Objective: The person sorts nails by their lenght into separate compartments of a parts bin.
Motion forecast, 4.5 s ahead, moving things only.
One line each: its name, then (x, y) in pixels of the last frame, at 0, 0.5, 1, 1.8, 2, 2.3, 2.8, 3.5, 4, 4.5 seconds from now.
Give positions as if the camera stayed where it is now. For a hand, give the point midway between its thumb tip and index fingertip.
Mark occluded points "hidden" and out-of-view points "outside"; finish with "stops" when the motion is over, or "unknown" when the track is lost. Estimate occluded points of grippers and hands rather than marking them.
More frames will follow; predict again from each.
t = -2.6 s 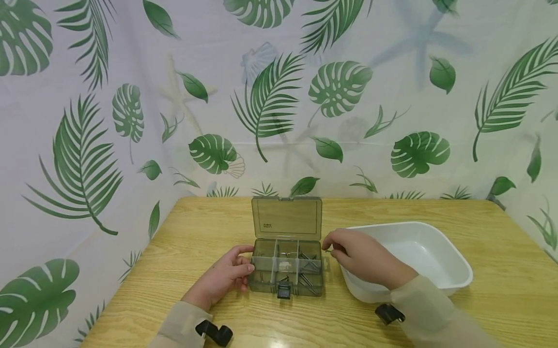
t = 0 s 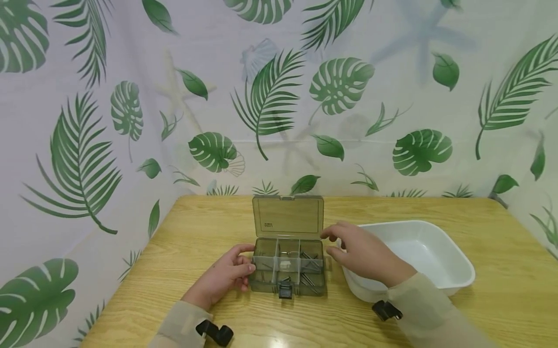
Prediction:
gray metal nail: (355, 262) (355, 262) (355, 267) (357, 264) (359, 260) (349, 252) (322, 245) (281, 242) (265, 238) hidden
right hand: (328, 237) (356, 251) (359, 262) (362, 256) (357, 249) (349, 245) (326, 240) (289, 236) (275, 233) (283, 236)

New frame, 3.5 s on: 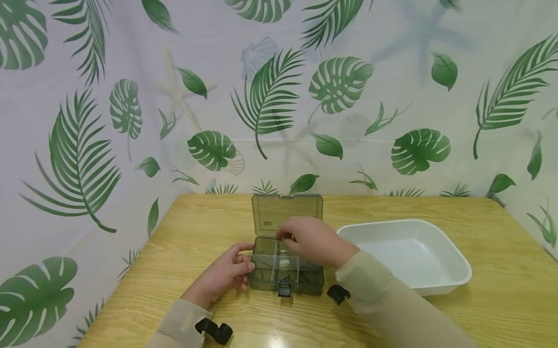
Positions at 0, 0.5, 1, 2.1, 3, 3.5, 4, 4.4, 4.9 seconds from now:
gray metal nail: (280, 241) (264, 236) hidden hidden hidden hidden hidden hidden hidden
gray metal nail: (347, 251) (347, 251) (347, 251) (347, 251) (347, 254) (359, 273) (361, 263) (341, 250) (293, 247)
right hand: (288, 235) (274, 232) (282, 235) (350, 240) (354, 257) (365, 266) (366, 257) (345, 243) (302, 241)

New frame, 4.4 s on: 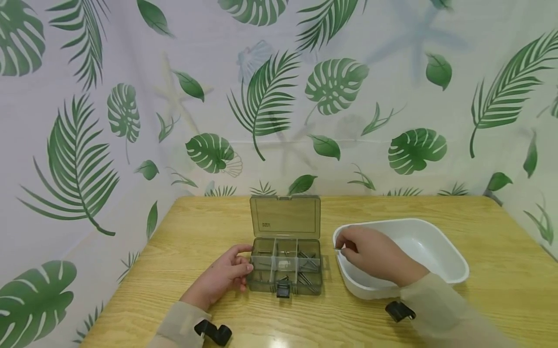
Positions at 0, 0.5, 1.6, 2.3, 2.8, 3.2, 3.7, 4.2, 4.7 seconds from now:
translucent gray parts bin lid: (285, 217) (285, 217) (285, 217) (285, 217) (286, 217) (285, 220) (286, 246) (286, 256) (285, 256)
gray metal nail: (338, 249) (291, 247) hidden hidden hidden hidden hidden hidden hidden
left hand: (265, 248) (265, 248) (265, 248) (261, 215) (265, 211) (265, 211) (277, 248) (287, 262) (290, 264)
right hand: (343, 243) (300, 241) (292, 234) (330, 209) (323, 208) (323, 214) (317, 247) (301, 264) (296, 268)

